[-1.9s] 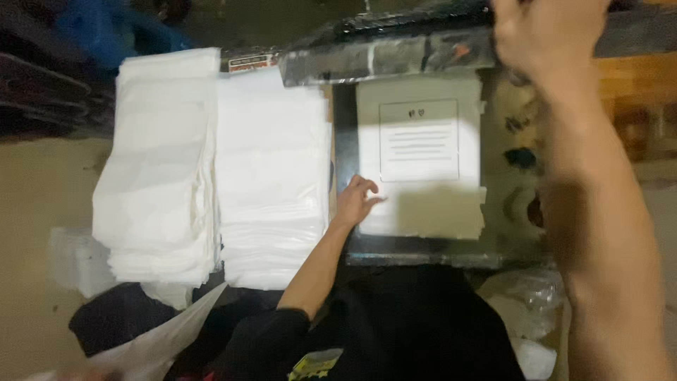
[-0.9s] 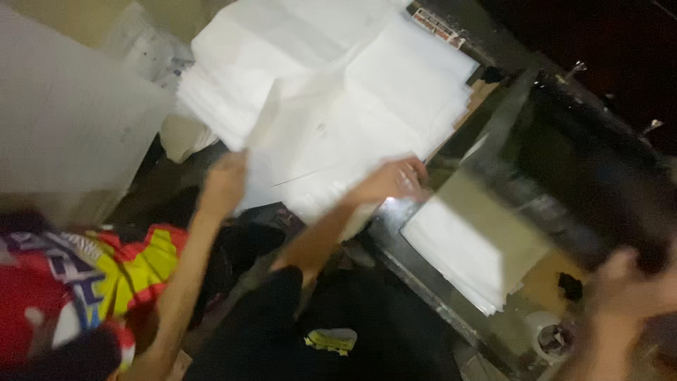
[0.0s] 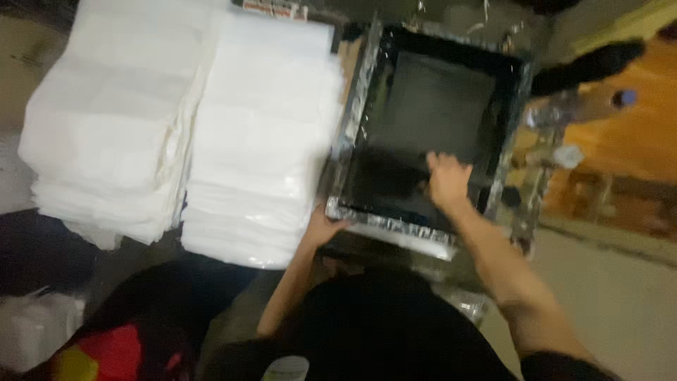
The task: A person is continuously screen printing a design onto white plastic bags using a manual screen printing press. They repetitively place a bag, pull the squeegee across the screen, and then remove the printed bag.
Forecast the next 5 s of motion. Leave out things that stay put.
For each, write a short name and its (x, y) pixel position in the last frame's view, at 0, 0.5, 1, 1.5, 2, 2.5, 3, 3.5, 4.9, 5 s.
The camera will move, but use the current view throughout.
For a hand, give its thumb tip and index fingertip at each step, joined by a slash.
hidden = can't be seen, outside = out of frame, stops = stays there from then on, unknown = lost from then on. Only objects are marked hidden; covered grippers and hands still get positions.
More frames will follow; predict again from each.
screen printing frame: (432, 132) (422, 130) (423, 123) (509, 102) (509, 83) (509, 64) (428, 136) (426, 123) hidden hidden
black squeegee: (428, 178) (418, 196) (423, 167) (565, 101) (595, 76) (627, 49) (428, 186) (449, 69) hidden hidden
white plastic bag: (407, 205) (407, 205) (407, 205) (407, 205) (442, 151) (252, 139) outside stops
white plastic bag: hidden hidden hidden hidden hidden (434, 189) hidden hidden (314, 154) (270, 139)
left hand: (359, 225)/(340, 206) (348, 221)/(320, 197) (351, 218)/(327, 199) (373, 226)/(374, 189) (395, 192)/(383, 193) (155, 170)/(151, 145) (353, 222)/(330, 211) (333, 197)/(326, 204) (267, 166)/(265, 153) (188, 177)/(179, 159)
right hand: (428, 178)/(432, 165) (418, 207)/(416, 191) (422, 178)/(429, 151) (558, 141)/(609, 99) unknown

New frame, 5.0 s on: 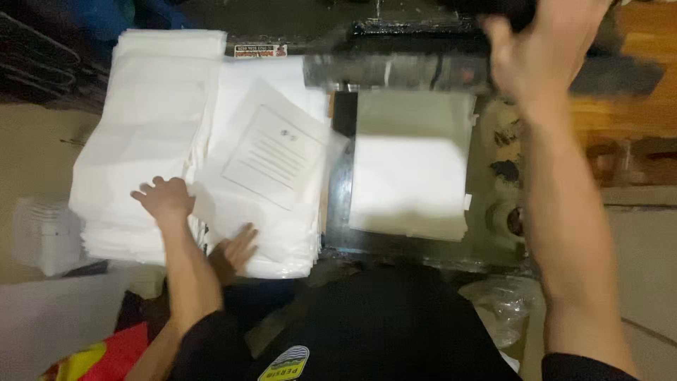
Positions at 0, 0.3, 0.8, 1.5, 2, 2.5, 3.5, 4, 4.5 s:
screen printing frame: hidden (403, 135) (404, 116) (421, 101) hidden hidden (403, 120) (427, 67) outside
black squeegee: hidden (422, 164) (416, 104) (462, 109) hidden hidden (410, 134) hidden hidden
white plastic bag: (410, 164) (410, 164) (410, 164) (410, 164) (415, 153) (184, 149) stops
white plastic bag: hidden hidden hidden hidden hidden (375, 183) (375, 183) (375, 183) (386, 130)
left hand: (206, 201)/(198, 187) (359, 220)/(335, 203) (346, 211)/(327, 208) (363, 182)/(340, 164) (366, 182)/(365, 176) (194, 194)/(187, 175) (344, 212)/(327, 206) (371, 201)/(362, 181) (314, 181)/(314, 168)

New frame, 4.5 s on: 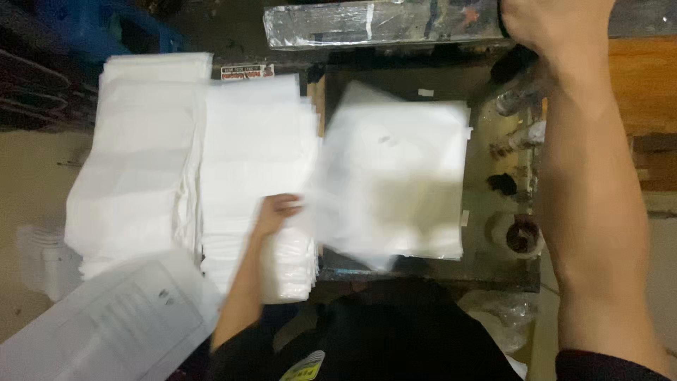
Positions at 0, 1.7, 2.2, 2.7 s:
screen printing frame: (444, 19) (392, 146) hidden hidden
white plastic bag: (428, 180) (428, 180) (397, 184) (213, 191)
left hand: (305, 213)/(305, 199) (344, 227)/(318, 225) (360, 220)/(357, 222) (179, 240)/(165, 227)
right hand: (519, 3)/outside (438, 209)/(445, 183) unknown

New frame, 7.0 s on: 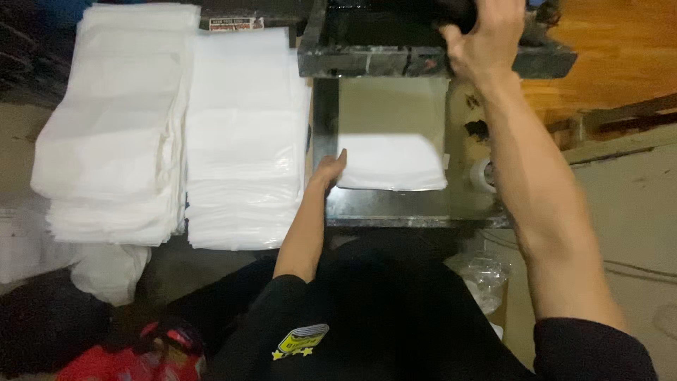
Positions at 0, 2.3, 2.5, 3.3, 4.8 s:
screen printing frame: (434, 32) hidden hidden (386, 76) (389, 75)
black squeegee: hidden hidden hidden outside (403, 127)
white plastic bag: (391, 132) (331, 30) (205, 37) (205, 37) hidden
left hand: (349, 145)/(336, 161) (248, 141)/(247, 131) (160, 167)/(155, 152) (349, 166)/(336, 146) (339, 162)/(318, 163)

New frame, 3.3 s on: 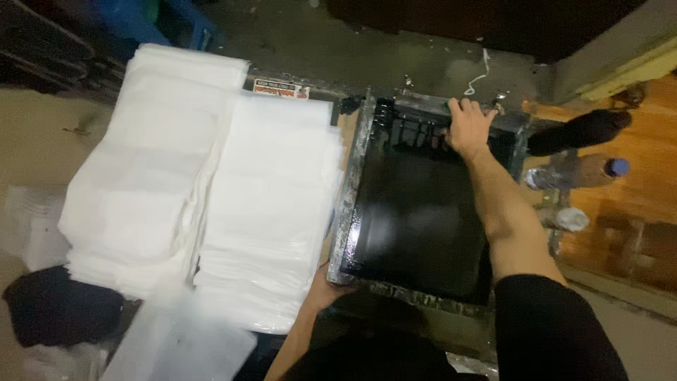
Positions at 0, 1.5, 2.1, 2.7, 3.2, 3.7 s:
screen printing frame: (423, 201) (425, 211) (487, 179) (459, 209) (439, 228) (416, 194)
black squeegee: (453, 116) (429, 265) (566, 166) (523, 210) (496, 237) (411, 260)
white plastic bag: (427, 224) (427, 224) (427, 224) (421, 207) (220, 285) outside
left hand: (362, 294)/(353, 265) (352, 292)/(331, 276) (373, 281)/(364, 277) (342, 230)/(346, 224) (285, 270)/(274, 240) (342, 280)/(322, 260)
right hand: (444, 131)/(450, 108) (421, 275)/(424, 253) (563, 199)/(601, 168) unknown

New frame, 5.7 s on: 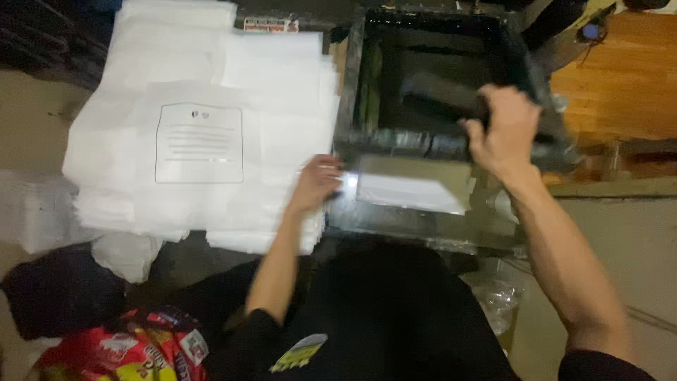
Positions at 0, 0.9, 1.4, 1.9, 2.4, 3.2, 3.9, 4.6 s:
screen printing frame: (450, 90) (419, 96) (463, 46) (461, 55) (459, 63) (412, 88) (455, 27) outside
black squeegee: (471, 108) (435, 81) (521, 35) (518, 48) (514, 58) (422, 39) outside hidden
white plastic bag: (413, 180) (413, 180) (413, 180) (404, 120) (238, 174) hidden hidden hidden
white plastic bag: hidden hidden hidden hidden (413, 142) (413, 142) (413, 142) (414, 106)
left hand: (334, 176)/(330, 161) (358, 187)/(338, 188) (375, 154)/(363, 144) (338, 158)/(335, 150) (293, 170)/(290, 157) (333, 169)/(333, 182) (377, 182)/(369, 169) (379, 169)/(369, 169)
right hand: (475, 124)/(485, 94) (431, 83)/(429, 69) (510, 64)/(532, 22) unknown

